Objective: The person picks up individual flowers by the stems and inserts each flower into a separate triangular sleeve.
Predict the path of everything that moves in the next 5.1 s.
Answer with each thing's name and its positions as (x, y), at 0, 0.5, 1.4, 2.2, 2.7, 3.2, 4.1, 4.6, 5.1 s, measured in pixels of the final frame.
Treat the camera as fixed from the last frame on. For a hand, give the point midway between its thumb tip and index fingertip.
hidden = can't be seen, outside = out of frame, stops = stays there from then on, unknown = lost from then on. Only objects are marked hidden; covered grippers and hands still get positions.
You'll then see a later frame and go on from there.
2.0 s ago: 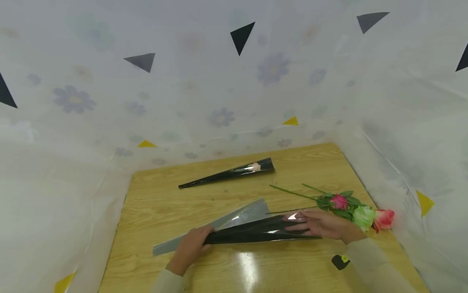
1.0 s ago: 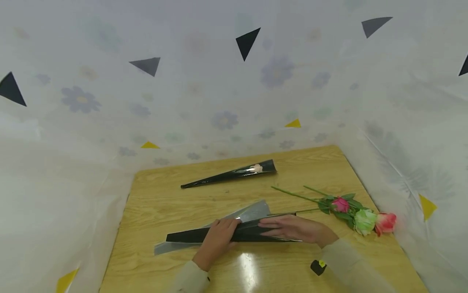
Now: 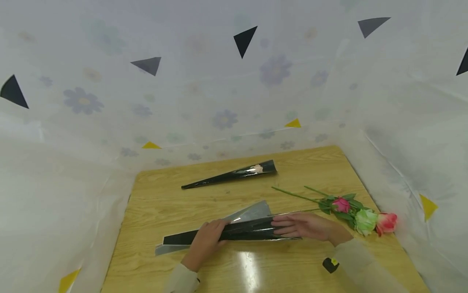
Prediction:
black triangular flower sleeve: (234, 232) (245, 232) (222, 238) (232, 239) (236, 240) (269, 253) (243, 247) (228, 240) (224, 241)
left hand: (231, 233) (221, 237) (241, 234) (252, 241) (223, 244) (252, 249) (248, 246) (240, 238) (240, 239)
right hand: (283, 218) (297, 217) (280, 214) (275, 242) (292, 238) (263, 251) (274, 242) (274, 220) (276, 225)

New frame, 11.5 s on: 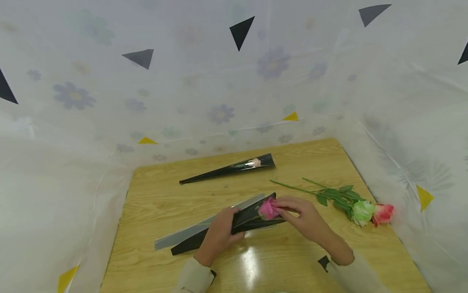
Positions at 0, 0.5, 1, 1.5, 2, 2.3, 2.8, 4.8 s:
black triangular flower sleeve: (231, 226) (233, 228) (230, 233) (244, 235) (253, 233) (261, 232) (258, 231) (225, 233)
magenta rose: (265, 211) (261, 220) hidden hidden hidden hidden hidden (252, 225)
left hand: (245, 220) (248, 223) (255, 229) (254, 235) (233, 237) (227, 237) (223, 237) (246, 229)
right hand: (277, 210) (279, 213) (263, 230) (273, 233) (289, 232) (299, 230) (299, 229) unknown

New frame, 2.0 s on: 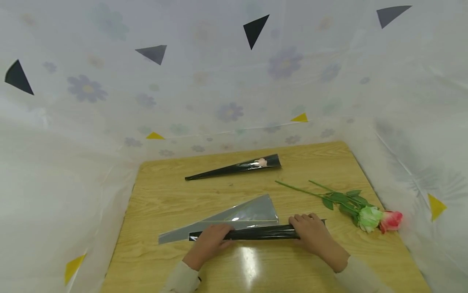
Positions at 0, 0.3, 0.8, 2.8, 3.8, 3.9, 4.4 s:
black triangular flower sleeve: (257, 233) (265, 232) (262, 232) (229, 232) (260, 227) (262, 224) (252, 206)
left hand: (236, 236) (231, 236) (227, 236) (250, 229) (234, 233) (228, 230) (215, 213)
right hand: (293, 234) (304, 233) (303, 232) unknown

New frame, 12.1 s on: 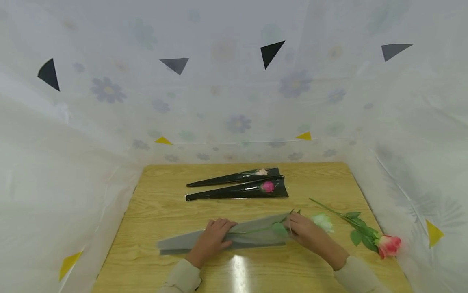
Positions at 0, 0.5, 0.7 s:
translucent gray triangular flower sleeve: (231, 234) (225, 236) (222, 237)
pale green rose: (304, 224) (290, 232) (291, 232)
right hand: (288, 229) (293, 227) (305, 215)

